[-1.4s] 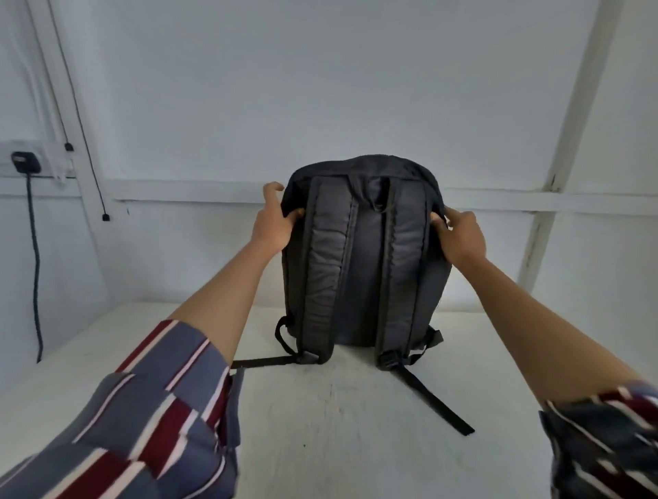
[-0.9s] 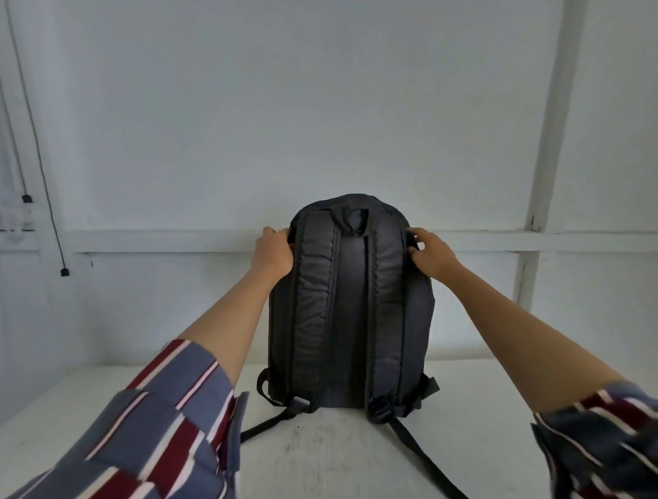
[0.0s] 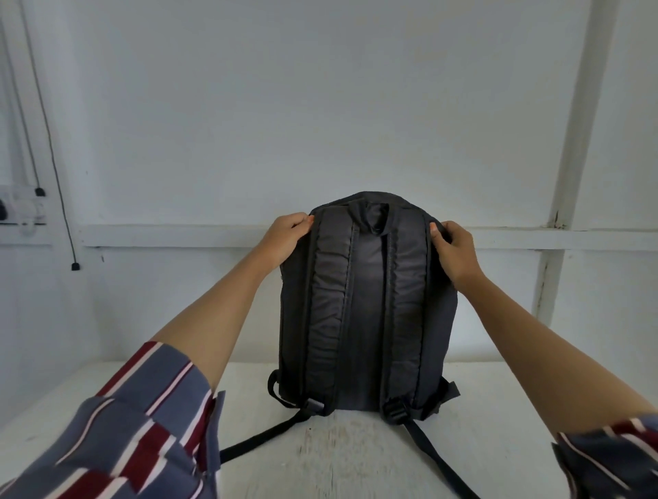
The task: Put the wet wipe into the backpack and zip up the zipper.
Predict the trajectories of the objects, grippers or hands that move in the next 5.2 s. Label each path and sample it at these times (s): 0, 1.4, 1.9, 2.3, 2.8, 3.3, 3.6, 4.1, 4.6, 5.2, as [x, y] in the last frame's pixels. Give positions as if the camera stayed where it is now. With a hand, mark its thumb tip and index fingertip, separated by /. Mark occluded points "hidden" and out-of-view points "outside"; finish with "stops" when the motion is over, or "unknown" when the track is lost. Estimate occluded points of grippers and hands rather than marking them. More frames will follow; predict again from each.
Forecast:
black backpack: [366, 303] [355, 263] [355, 286] [360, 285] [360, 289] [356, 293] stops
left hand: [311, 219]/[311, 234] [301, 197]/[305, 195] [308, 224]/[297, 219] [310, 280]/[302, 284] [306, 272]/[300, 282] [353, 275]/[335, 239] [353, 281]/[335, 243] [350, 250]/[341, 219] [297, 256]/[285, 241] [317, 209]/[317, 218]
right hand: [430, 224]/[434, 242] [411, 195]/[413, 195] [409, 226]/[428, 211] [413, 279]/[416, 284] [415, 275]/[420, 293] [362, 283]/[374, 249] [361, 284]/[373, 251] [367, 245]/[378, 218] [420, 251]/[439, 235] [405, 208]/[406, 216]

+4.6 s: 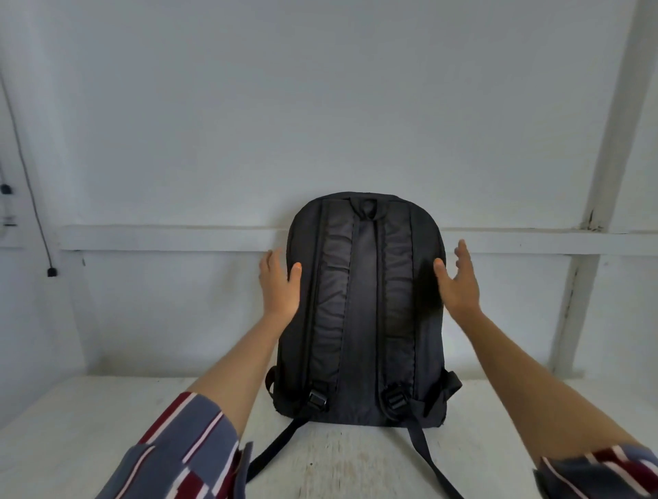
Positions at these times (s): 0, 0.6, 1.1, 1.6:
left hand: [297, 263]/[282, 246] [319, 210]/[319, 219] [308, 215]/[292, 206] [364, 276]/[351, 239]
right hand: [438, 259]/[460, 241] [421, 209]/[421, 217] [428, 210]/[439, 201] [379, 264]/[394, 234]

